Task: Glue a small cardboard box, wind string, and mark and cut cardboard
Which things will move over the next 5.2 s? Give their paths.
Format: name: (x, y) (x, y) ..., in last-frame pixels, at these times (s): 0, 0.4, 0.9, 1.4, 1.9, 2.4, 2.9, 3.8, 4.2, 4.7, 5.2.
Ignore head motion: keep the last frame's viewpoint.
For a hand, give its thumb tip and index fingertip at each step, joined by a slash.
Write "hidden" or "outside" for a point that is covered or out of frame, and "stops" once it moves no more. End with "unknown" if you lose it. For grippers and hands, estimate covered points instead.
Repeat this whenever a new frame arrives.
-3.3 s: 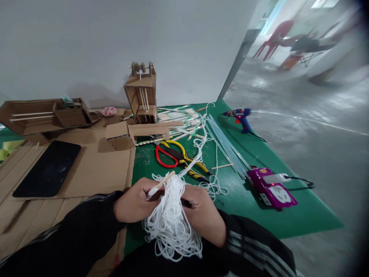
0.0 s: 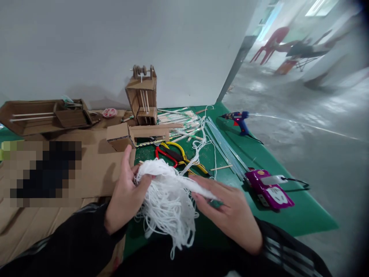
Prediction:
tangled bundle of white string: (165, 202) (157, 201) (161, 201) (168, 206) stops
wooden stick wound with white string: (195, 187) (237, 171) (245, 155) (166, 190) (177, 179) (189, 196) (237, 160) (165, 163) (171, 156) (166, 162) (171, 161)
left hand: (152, 172)/(134, 147) (143, 170)/(144, 163) (151, 176)/(157, 150) (191, 200)/(196, 166) (186, 191)/(191, 188) (196, 198)/(181, 208) (188, 194)/(171, 206) (185, 170)/(185, 178) (169, 167)/(157, 185) (174, 179)/(160, 197) (168, 168)/(173, 179)
right hand: (195, 192)/(187, 180) (250, 180)/(237, 171) (254, 170)/(239, 162) (192, 196)/(180, 187) (194, 186)/(182, 186) (192, 170)/(170, 168) (197, 166)/(184, 160) (184, 178)/(171, 157) (184, 166)/(177, 164) (181, 166)/(171, 160) (186, 164)/(186, 172)

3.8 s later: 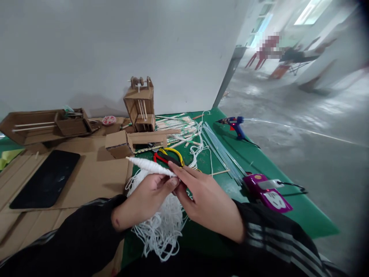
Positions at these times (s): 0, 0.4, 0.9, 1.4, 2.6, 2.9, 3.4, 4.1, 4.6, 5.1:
wooden stick wound with white string: (161, 170) (167, 163) (163, 169) (167, 168) (158, 173) (158, 172) (159, 168) (158, 169) (156, 173) (155, 174)
left hand: (181, 177)/(182, 185) (165, 174)/(154, 192) (171, 186)/(157, 204) (165, 175)/(170, 186) (164, 177)/(172, 174) (162, 177)/(171, 176) (161, 175)/(169, 173) (161, 175)/(169, 173) (163, 178)/(171, 178) (164, 177)/(159, 199)
right hand: (180, 184)/(167, 164) (180, 172)/(173, 170) (178, 173)/(168, 167) (182, 171)/(182, 178) (177, 179)/(177, 185) (180, 177)/(179, 182) (179, 179)/(179, 177) (178, 180)/(180, 179) (178, 179)/(178, 181) (179, 178)/(178, 186)

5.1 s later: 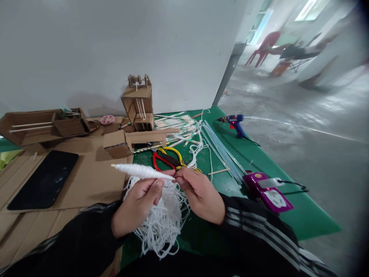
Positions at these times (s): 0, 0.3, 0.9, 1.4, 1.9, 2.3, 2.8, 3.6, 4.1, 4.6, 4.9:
left hand: (163, 177)/(157, 199) (162, 175)/(162, 173) (165, 178)/(162, 174) (167, 179)/(164, 175) (167, 179)/(165, 175) (166, 179)/(165, 175) (166, 180)/(164, 174) (165, 180)/(163, 172) stops
right hand: (177, 178)/(176, 186) (177, 180)/(177, 181) (176, 180)/(175, 179) (177, 179)/(176, 182) (176, 180)/(175, 179) (175, 180)/(175, 180) (176, 179)/(174, 181) (177, 178)/(177, 179) stops

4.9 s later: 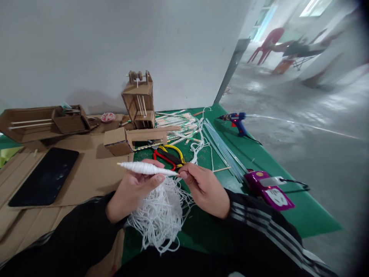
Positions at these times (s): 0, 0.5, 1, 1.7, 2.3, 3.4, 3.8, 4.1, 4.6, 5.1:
tangled bundle of white string: (159, 211) (159, 211) (159, 211) (159, 211) (162, 200) (169, 215) (169, 214) (170, 211) (168, 213) (168, 214)
wooden stick wound with white string: (156, 170) (158, 170) (159, 168) (160, 169) (163, 168) (186, 169) (187, 168) (187, 168) (184, 169) (183, 168)
left hand: (165, 175)/(162, 168) (164, 174)/(160, 167) (162, 172)/(159, 164) (165, 174)/(161, 166) (157, 180)/(161, 167) (166, 185)/(162, 191) (158, 184)/(161, 181) (159, 186)/(167, 186) (165, 185)/(167, 183) (162, 187)/(166, 188)
right hand: (180, 174)/(180, 177) (182, 174)/(183, 177) (183, 174)/(183, 173) (181, 175)/(181, 175) (186, 172)/(184, 181) (177, 177)/(176, 184) (178, 174)/(178, 183) (179, 174)/(179, 183) (176, 176)/(175, 185) (176, 175)/(175, 185)

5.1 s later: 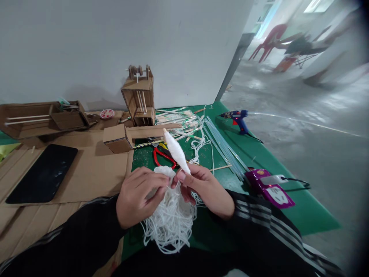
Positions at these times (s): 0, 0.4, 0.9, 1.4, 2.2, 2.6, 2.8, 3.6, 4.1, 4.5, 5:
tangled bundle of white string: (170, 212) (168, 212) (167, 210) (169, 214) (169, 215) (168, 210) (166, 206) (153, 185) (153, 185) (153, 188) (159, 190)
wooden stick wound with white string: (184, 165) (183, 166) (188, 187) (172, 175) (164, 182) (156, 176) (144, 165) (124, 152) (135, 163) (133, 157) (134, 180)
left hand: (162, 185)/(167, 185) (163, 184)/(158, 182) (158, 170)/(158, 173) (163, 182)/(167, 182) (167, 186)/(170, 180) (160, 175)/(163, 174) (144, 163)/(150, 163) (112, 146)/(127, 147) (131, 162)/(143, 159) (119, 152)/(135, 153) (142, 159)/(145, 169)
right hand: (178, 172)/(176, 183) (178, 174)/(183, 183) (193, 189)/(196, 196) (179, 181)/(182, 179) (167, 199)/(178, 194) (176, 174)/(176, 190) (183, 163)/(176, 173) (192, 168)/(196, 172) (162, 178)/(170, 149) (155, 179)/(173, 148) (168, 171)/(166, 160)

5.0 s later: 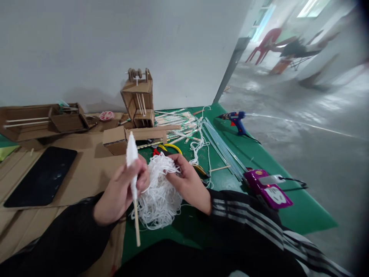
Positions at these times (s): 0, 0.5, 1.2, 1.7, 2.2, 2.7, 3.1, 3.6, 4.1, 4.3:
tangled bundle of white string: (159, 192) (160, 195) (160, 194) (160, 194) (160, 193) (161, 198) (163, 201) (163, 199) (164, 197) (166, 197)
wooden stick wound with white string: (134, 182) (147, 182) (146, 181) (146, 183) (146, 180) (145, 178) stops
left hand: (142, 160)/(145, 170) (149, 183)/(150, 189) (150, 179)/(147, 187) (151, 178)/(152, 179) (147, 175)/(148, 177) (155, 175)/(152, 172) (156, 174)/(151, 176) (156, 174)/(156, 177) (158, 173)/(157, 175) (162, 177)/(163, 176)
right hand: (167, 172)/(166, 162) (168, 173)/(166, 163) (161, 176)/(165, 162) (162, 178)/(165, 161) (162, 178)/(164, 162) (161, 179)/(162, 165) (162, 176)/(161, 164) (167, 181)/(164, 167) (156, 183)/(161, 176) (161, 181)/(164, 181)

